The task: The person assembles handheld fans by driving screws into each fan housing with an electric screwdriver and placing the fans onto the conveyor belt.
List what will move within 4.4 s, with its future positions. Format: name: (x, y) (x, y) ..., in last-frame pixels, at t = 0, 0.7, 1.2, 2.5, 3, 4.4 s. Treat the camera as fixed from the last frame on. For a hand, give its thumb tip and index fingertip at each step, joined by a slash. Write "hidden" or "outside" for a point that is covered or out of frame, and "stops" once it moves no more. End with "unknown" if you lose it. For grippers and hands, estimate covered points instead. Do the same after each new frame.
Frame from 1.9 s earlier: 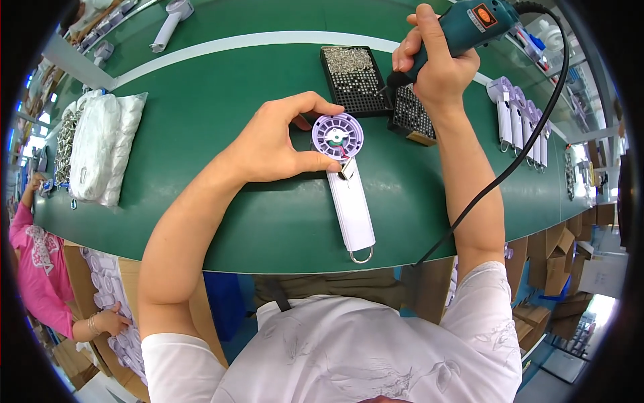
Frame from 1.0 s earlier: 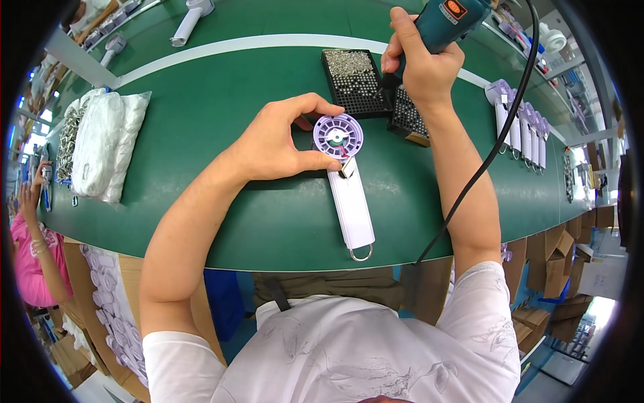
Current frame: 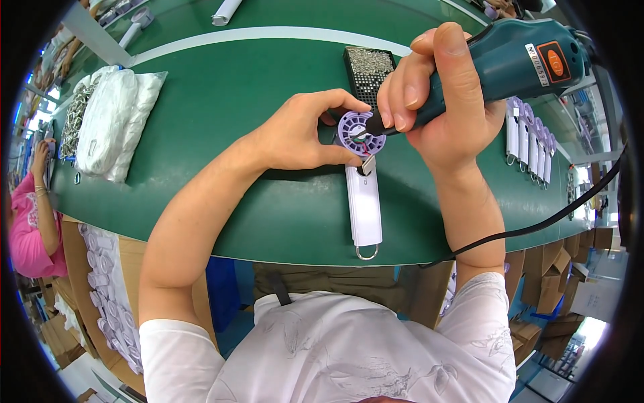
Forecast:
teal electric screwdriver: (483, 73) (462, 67) (405, 52) (520, 117) (509, 95) (441, 39)
left hand: (356, 163)/(364, 114) (356, 166)/(362, 120) (351, 159)/(354, 124) (352, 164)/(362, 113) stops
right hand: (460, 41)/(414, 37) (389, 51)/(378, 52) (322, 75)/(335, 83) (508, 87)/(492, 88) (482, 69)/(478, 75) (375, 28)/(379, 48)

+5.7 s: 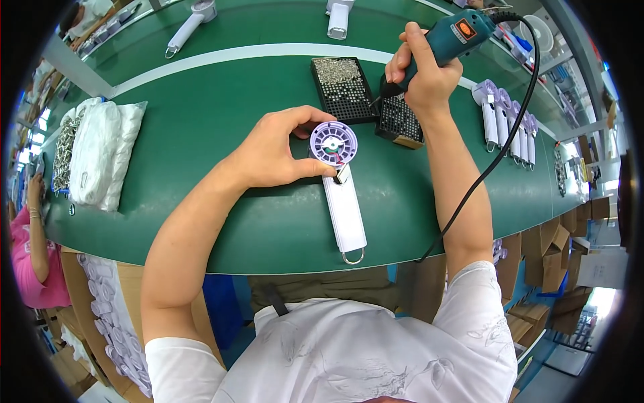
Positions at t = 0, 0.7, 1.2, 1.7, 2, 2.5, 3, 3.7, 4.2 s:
teal electric screwdriver: (441, 44) (455, 47) (446, 45) (440, 44) (438, 43) (446, 43) (461, 55) (414, 64) (492, 87)
right hand: (409, 29)/(403, 36) (425, 25)/(415, 34) (411, 29)/(404, 33) (404, 31)/(399, 37) (402, 30)/(398, 37) (411, 27)/(406, 33) (441, 32)/(405, 39) (350, 81)/(355, 92) (398, 133)/(378, 105)

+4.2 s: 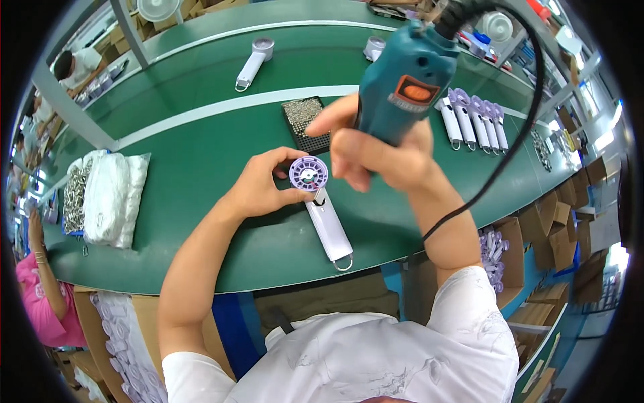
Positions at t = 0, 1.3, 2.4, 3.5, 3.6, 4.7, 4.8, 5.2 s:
teal electric screwdriver: (397, 93) (436, 155) (331, 209) (366, 68) (365, 68) (364, 77) (356, 91) (333, 119)
white and purple handheld fan: (322, 211) (438, 129) stops
white and purple handheld fan: (374, 49) (399, 63) (286, 114) (265, 148) stops
left hand: (310, 199)/(306, 161) (404, 70)/(387, 72) (302, 130)/(300, 134) (285, 159)/(280, 163) stops
right hand: (331, 147)/(318, 132) (437, 163)/(449, 143) (334, 182)/(323, 173) (337, 53)/(335, 69) (336, 55)/(335, 71) (344, 58)/(329, 64) (337, 70)/(317, 78) (302, 115)/(289, 119)

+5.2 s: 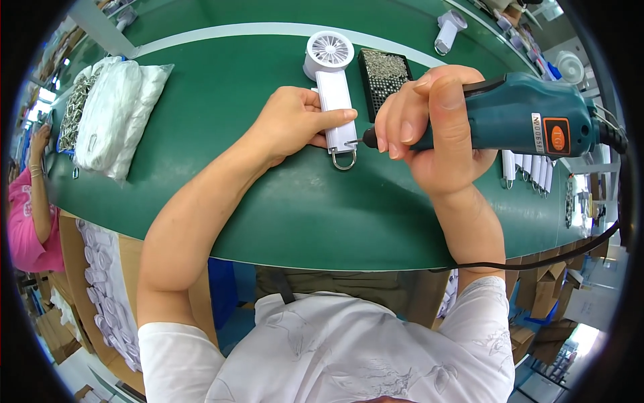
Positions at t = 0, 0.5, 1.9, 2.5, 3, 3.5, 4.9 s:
teal electric screwdriver: (491, 119) (476, 118) (399, 115) (446, 97) (534, 129) (512, 73) (512, 72)
white and purple handheld fan: (335, 99) (339, 98) (348, 189) (356, 191) (384, 198) stops
left hand: (354, 114)/(340, 117) (356, 117)/(343, 119) (339, 204)/(321, 177) (349, 169)/(360, 116) (377, 181)/(388, 127) (379, 181)/(392, 128) (380, 179)/(394, 128)
right hand: (449, 88)/(424, 81) (405, 96)/(396, 109) (379, 134)/(379, 132) (416, 101)/(414, 108) (521, 97)/(509, 96) (493, 38)/(481, 51) (490, 43)/(478, 45)

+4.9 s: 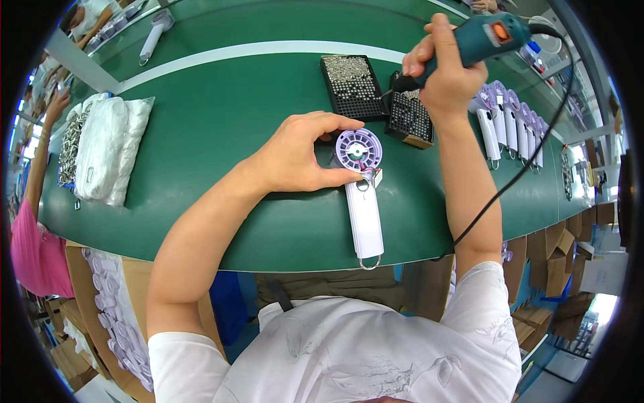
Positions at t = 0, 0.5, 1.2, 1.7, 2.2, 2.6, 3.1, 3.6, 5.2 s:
teal electric screwdriver: (465, 46) (451, 65) (438, 60) (436, 58) (460, 67) (476, 73) (481, 78) (475, 77) (468, 70)
left hand: (353, 177)/(359, 127) (355, 178)/(358, 127) (356, 179)/(357, 127) (354, 178)/(354, 127) (353, 170)/(356, 139) (349, 154)/(350, 145) (349, 154)/(351, 144) (354, 186)/(366, 117) (350, 162)/(353, 139)
right hand: (436, 22)/(427, 28) (463, 51)/(435, 76) (463, 53)/(433, 75) (427, 28)/(406, 45) (480, 48)/(456, 64) (477, 42)/(439, 37) (479, 50)/(440, 43) (469, 50)/(427, 46) (497, 57)/(472, 77)

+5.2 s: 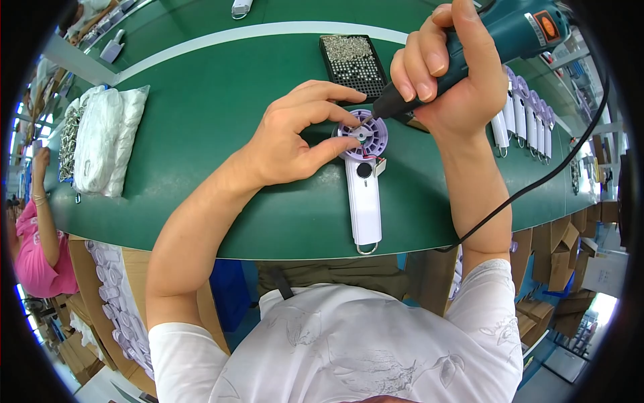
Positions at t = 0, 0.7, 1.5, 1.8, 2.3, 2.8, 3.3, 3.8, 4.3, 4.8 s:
teal electric screwdriver: (478, 48) (497, 70) (467, 58) (449, 54) (388, 64) (518, 93) (511, 87) (505, 81) (504, 76) (502, 71)
left hand: (350, 145)/(353, 121) (361, 164)/(365, 97) (355, 164)/(358, 113) (352, 164)/(355, 125) (353, 155)/(345, 133) (349, 162)/(352, 107) stops
right hand: (509, 36)/(482, 55) (502, 36)/(456, 22) (431, 31)/(398, 42) (361, 55)/(356, 61) (317, 86)/(328, 87) (501, 62)/(491, 61) (488, 59)/(475, 58) (475, 56)/(468, 56) unknown

